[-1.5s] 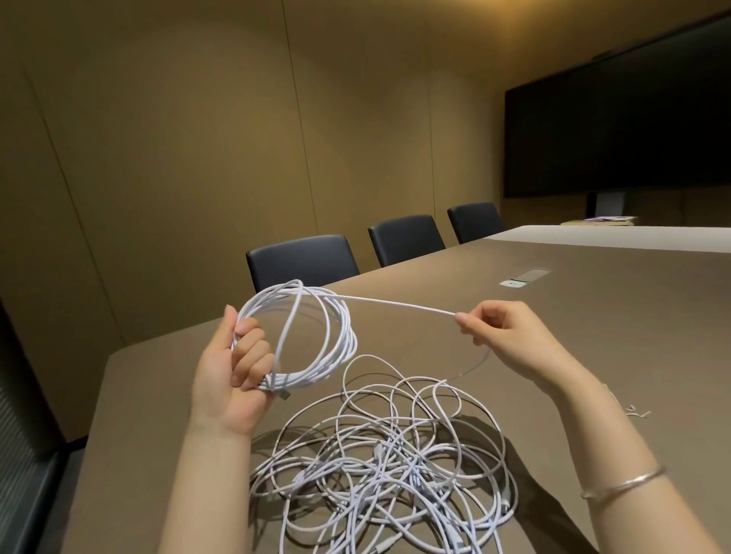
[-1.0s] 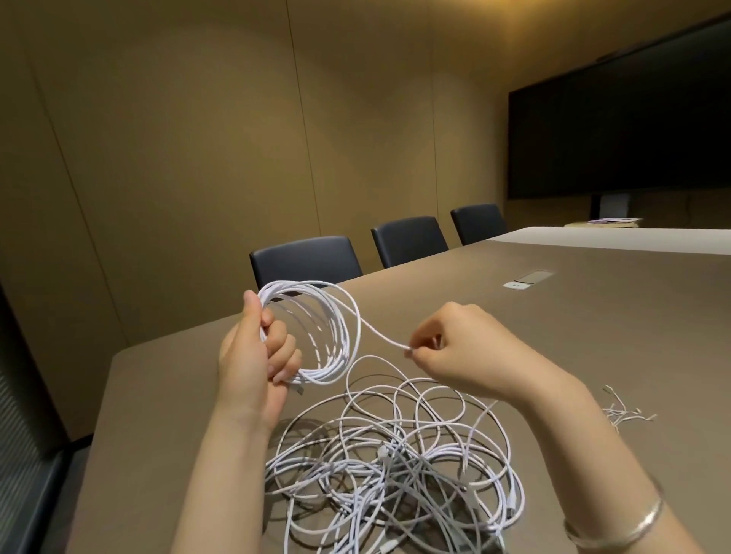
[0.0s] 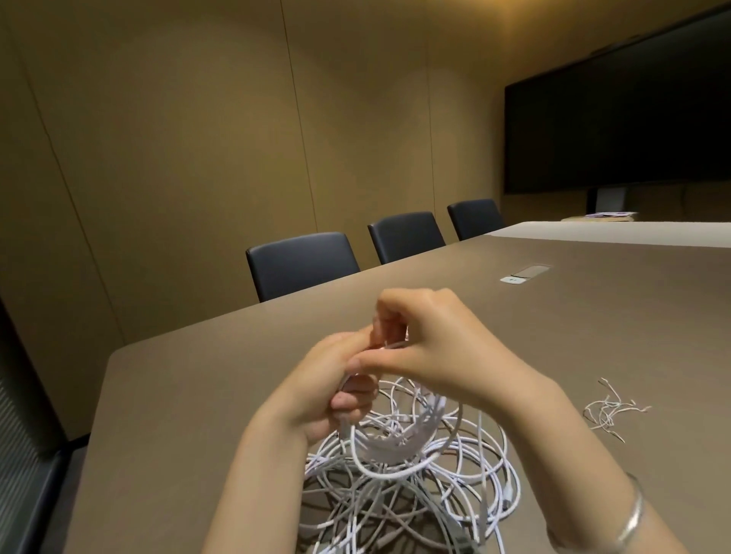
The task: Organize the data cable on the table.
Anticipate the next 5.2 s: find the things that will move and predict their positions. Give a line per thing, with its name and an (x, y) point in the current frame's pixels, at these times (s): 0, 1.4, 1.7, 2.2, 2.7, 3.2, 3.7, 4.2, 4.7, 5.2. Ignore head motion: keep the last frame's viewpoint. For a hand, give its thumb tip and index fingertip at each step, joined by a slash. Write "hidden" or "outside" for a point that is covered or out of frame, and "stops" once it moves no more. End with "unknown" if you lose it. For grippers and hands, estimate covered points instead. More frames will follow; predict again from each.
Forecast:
coiled white USB cable: (394, 417) (363, 331) (374, 333) (401, 346) (497, 430) (504, 459) (501, 458) (506, 459) (506, 459) (513, 472)
white twist tie: hidden hidden hidden hidden hidden hidden hidden (507, 397) (511, 447) (500, 419)
left hand: (387, 331)/(367, 364) (312, 276)/(318, 313) (314, 280)/(324, 311) (351, 299)/(360, 333) (462, 366)/(461, 397) (474, 389)/(470, 418) (468, 383)/(472, 420) (461, 394)/(478, 422) (459, 399)/(466, 412) (480, 396)/(490, 413)
right hand: (342, 364)/(382, 343) (378, 306)/(393, 275) (381, 319)/(372, 320) (430, 279)/(415, 330) (523, 378)/(511, 427) (582, 424)/(586, 421) (566, 393)/(567, 401) (519, 407)/(519, 405) (528, 451)/(520, 452) (515, 422)/(516, 422)

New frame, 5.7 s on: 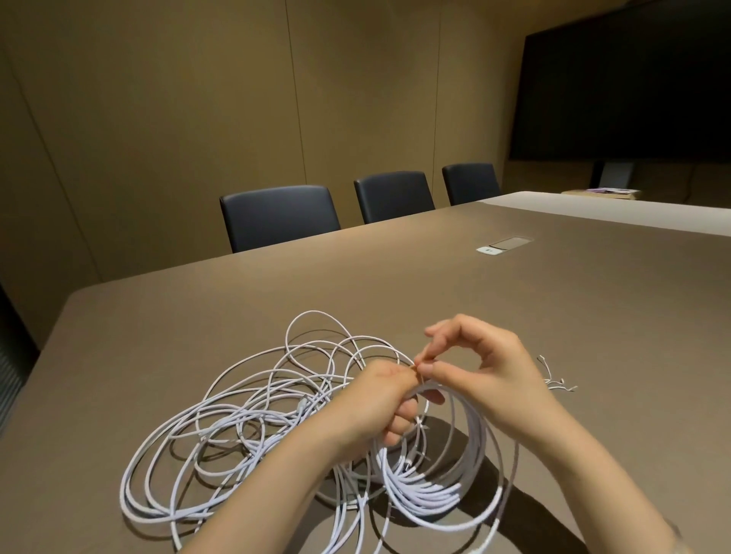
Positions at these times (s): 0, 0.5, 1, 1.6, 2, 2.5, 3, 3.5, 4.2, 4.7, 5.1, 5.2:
coiled white USB cable: (432, 451) (441, 459) (457, 484) (421, 453) (423, 454) (416, 444) (417, 441) (415, 432) (411, 378) (425, 349) (417, 342) (410, 338)
white twist tie: (417, 368) (416, 375) (441, 392) (417, 375) (411, 370) (404, 365) hidden hidden (384, 321) (406, 294) (398, 293) (389, 291)
left hand: (423, 368)/(439, 398) (443, 390)/(451, 416) (452, 411)/(475, 449) (438, 390)/(421, 408) (418, 380)/(423, 341) (415, 383)/(422, 383) (398, 357)/(399, 361) (401, 329)/(400, 350) (383, 312)/(381, 332) (423, 336)/(419, 354) (400, 338)/(407, 349) (393, 337)/(406, 349)
right hand: (420, 368)/(432, 358) (413, 368)/(414, 354) (432, 401)/(425, 394) (415, 379)/(438, 378) (414, 365)/(425, 375) (425, 370)/(405, 368) (407, 358)/(404, 356) (413, 353)/(407, 344) (413, 352)/(419, 332) (453, 321)/(444, 334) (444, 321)/(426, 326) (441, 324)/(415, 321)

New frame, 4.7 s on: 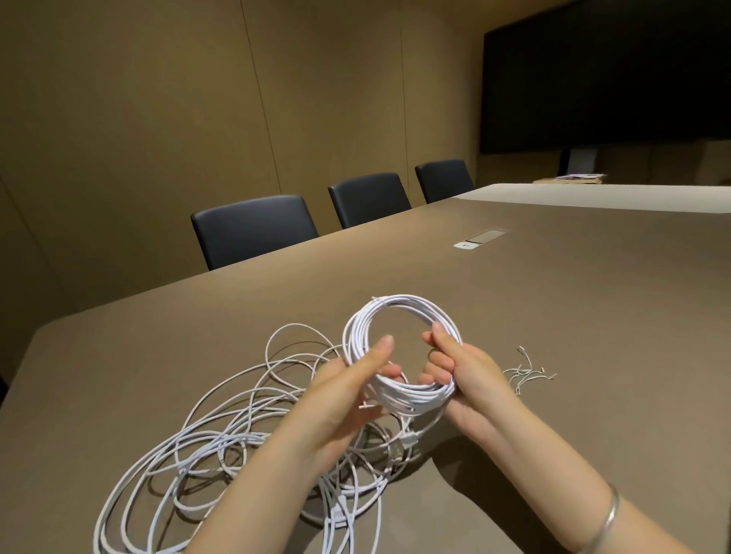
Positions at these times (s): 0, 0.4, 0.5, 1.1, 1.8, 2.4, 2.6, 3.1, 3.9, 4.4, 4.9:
coiled white USB cable: (402, 354) (393, 348) (387, 345) (381, 488) (375, 470) (410, 472) (411, 469) (409, 474) (408, 484) (408, 486) (416, 495)
white twist tie: (378, 300) (370, 300) (361, 300) (363, 394) (366, 549) (429, 535) (427, 531) (425, 539) (422, 546) (414, 551) outside
white twist tie: hidden hidden hidden hidden hidden hidden hidden (446, 356) (397, 405) (410, 410) (405, 417)
left hand: (396, 343)/(397, 360) (376, 346)/(384, 356) (369, 345)/(383, 356) (405, 386)/(382, 399) (378, 370)/(363, 433) (404, 389)/(395, 429) (401, 388)/(395, 427) (394, 379)/(398, 429) (393, 376)/(399, 421) (404, 390)/(410, 415) (404, 395)/(410, 423)
right hand: (428, 323)/(420, 337) (417, 325)/(401, 331) (413, 328)/(390, 328) (368, 443)/(361, 447) (373, 416)/(386, 432) (474, 360)/(482, 371) (485, 371)/(499, 369) (445, 358)/(453, 358) (403, 421)/(414, 416) (413, 419)/(414, 409) (406, 423)/(411, 421)

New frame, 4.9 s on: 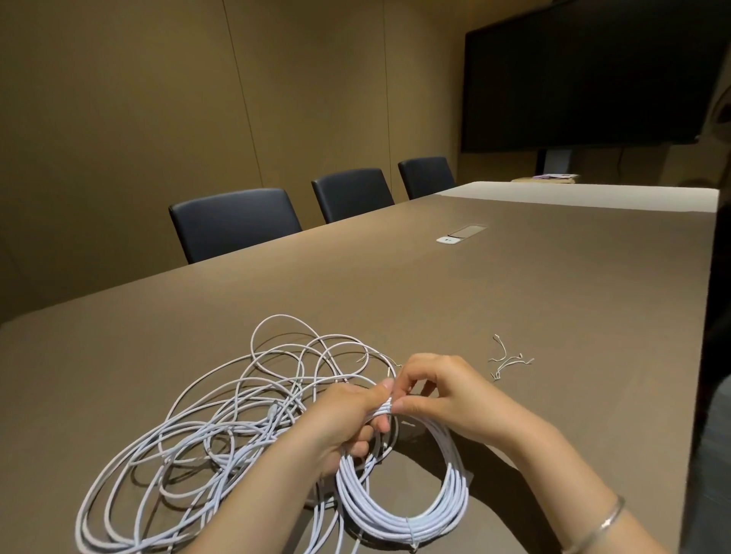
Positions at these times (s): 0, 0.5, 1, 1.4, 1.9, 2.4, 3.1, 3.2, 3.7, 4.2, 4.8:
coiled white USB cable: (402, 474) (400, 471) (385, 471) (375, 468) (367, 484) (383, 455) (373, 443) (365, 441) (362, 387) (384, 352) (420, 317)
white twist tie: (411, 533) (401, 538) hidden hidden hidden hidden hidden hidden (383, 448) hidden hidden
white twist tie: (392, 400) (391, 397) (394, 390) (400, 393) (392, 413) (396, 370) (374, 360) (364, 356) (340, 323) hidden hidden
left hand: (390, 379)/(396, 407) (391, 388)/(391, 405) (393, 405)/(370, 399) (399, 405)/(370, 412) (395, 429)/(352, 412) (402, 383)/(404, 384) (367, 360)/(369, 379) (364, 354)/(359, 371) (347, 324)/(343, 344) (345, 314)/(347, 326) (383, 323)/(390, 325)
right hand: (392, 405)/(397, 403) (391, 387)/(393, 389) (398, 386)/(398, 386) (398, 383)/(395, 385) (394, 419)/(389, 411) (390, 373)/(416, 382) (387, 365)/(382, 356) (374, 373)/(370, 350) (373, 370)/(385, 331) (396, 355)/(418, 341) (443, 306)/(443, 291)

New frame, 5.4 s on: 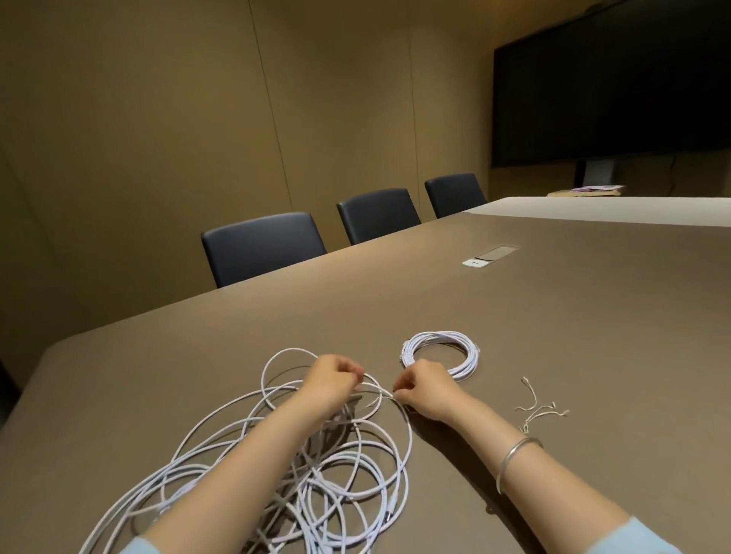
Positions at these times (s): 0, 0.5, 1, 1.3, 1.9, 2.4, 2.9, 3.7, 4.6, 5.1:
tangled white data cable: (291, 468) (291, 468) (291, 468) (291, 468) (278, 484) (301, 486) (276, 502) (311, 482) (313, 448) (319, 444)
long white twist tie: (391, 395) (384, 414) (430, 395) (487, 425) (494, 435) stops
left hand: (349, 382)/(364, 379) (241, 449)/(270, 445) outside outside outside outside (140, 425)/(153, 445) (256, 427)/(267, 446) (270, 386)/(295, 390) (236, 357)/(265, 343)
right hand: (397, 393)/(393, 394) (385, 415)/(387, 411) (450, 400)/(452, 381) (518, 422)/(511, 403) (271, 552)/(289, 509) (379, 476)/(376, 461) (253, 485)/(242, 471) (348, 407)/(357, 413) (304, 405)/(302, 396) outside

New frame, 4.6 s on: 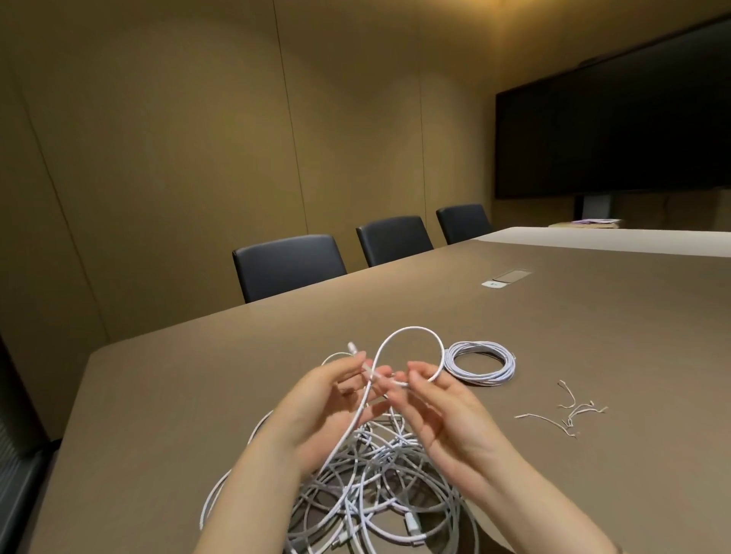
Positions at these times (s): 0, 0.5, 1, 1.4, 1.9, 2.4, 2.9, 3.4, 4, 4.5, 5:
tangled white data cable: (371, 440) (378, 437) (350, 449) (361, 457) (375, 468) (387, 472) (393, 471) (375, 451) (331, 454) (410, 474) (405, 461)
left hand: (373, 361)/(389, 367) (348, 335)/(369, 325) (269, 314)/(291, 313) (313, 309)/(334, 329) (357, 347)/(370, 373) (384, 346)/(400, 371) (415, 363)/(413, 416) (327, 331)/(341, 348) (277, 322)/(291, 348) (448, 377)/(443, 421) (384, 366)/(389, 378)
right hand: (401, 378)/(400, 370) (286, 544)/(264, 520) (399, 391)/(397, 387) (405, 383)/(404, 399) (413, 381)/(434, 409) (394, 406)/(398, 410) (409, 385)/(405, 385) (392, 454)/(390, 417) (370, 443)/(379, 447) (453, 402)/(469, 397) (436, 365)/(415, 365)

